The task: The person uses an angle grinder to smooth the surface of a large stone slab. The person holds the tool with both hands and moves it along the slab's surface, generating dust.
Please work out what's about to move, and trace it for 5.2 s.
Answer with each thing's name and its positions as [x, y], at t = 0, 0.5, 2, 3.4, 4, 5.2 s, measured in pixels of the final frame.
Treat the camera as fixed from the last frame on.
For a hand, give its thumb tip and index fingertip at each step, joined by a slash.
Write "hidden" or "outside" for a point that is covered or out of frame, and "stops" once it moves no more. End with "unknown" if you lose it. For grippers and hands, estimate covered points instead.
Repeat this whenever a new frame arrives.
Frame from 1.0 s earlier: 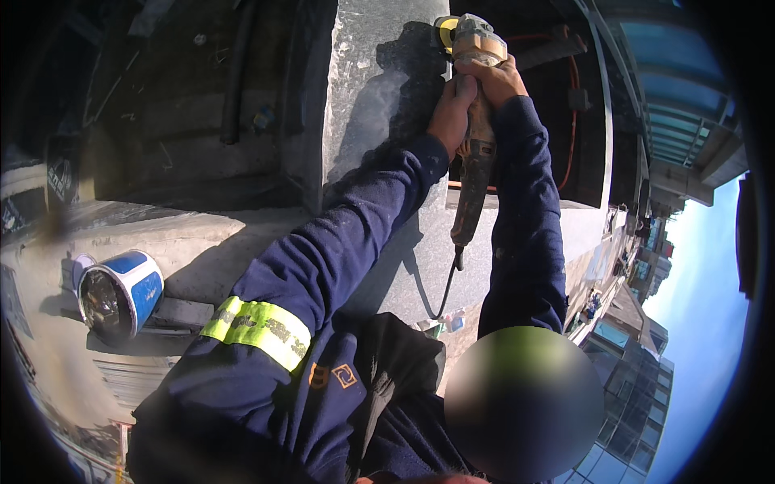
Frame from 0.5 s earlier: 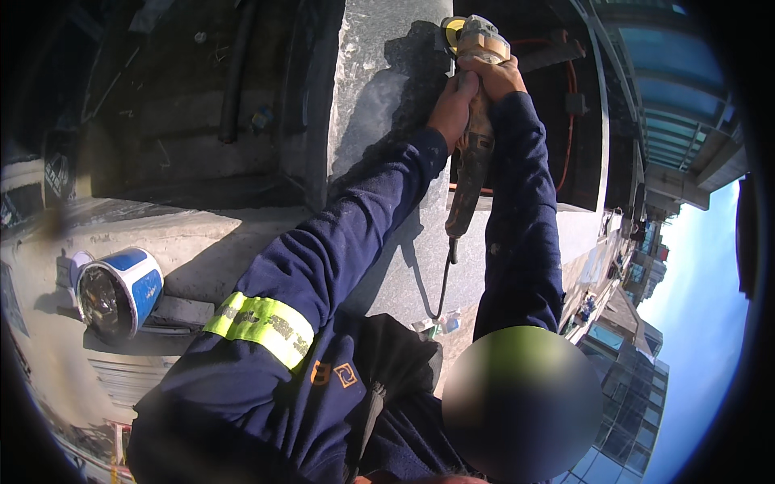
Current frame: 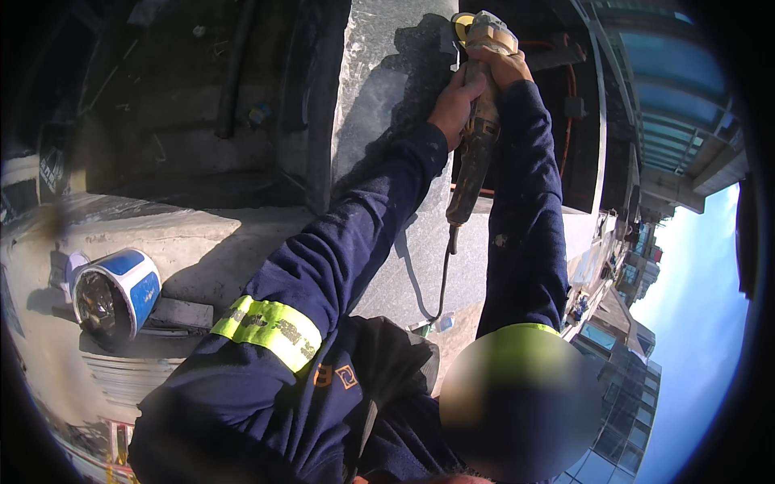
corded angle grinder with yellow disc: [482, 117] [482, 114] [480, 133] [485, 159] [484, 148] [487, 159]
left hand: [482, 75]/[483, 64] [478, 74]/[478, 62] [478, 88]/[475, 82] [492, 114]/[486, 110] [487, 102]/[486, 98] [492, 114]/[487, 108]
right hand: [465, 51]/[497, 50] [464, 50]/[498, 47] [460, 72]/[490, 61] [482, 96]/[495, 89] [474, 81]/[504, 79] [478, 92]/[503, 87]

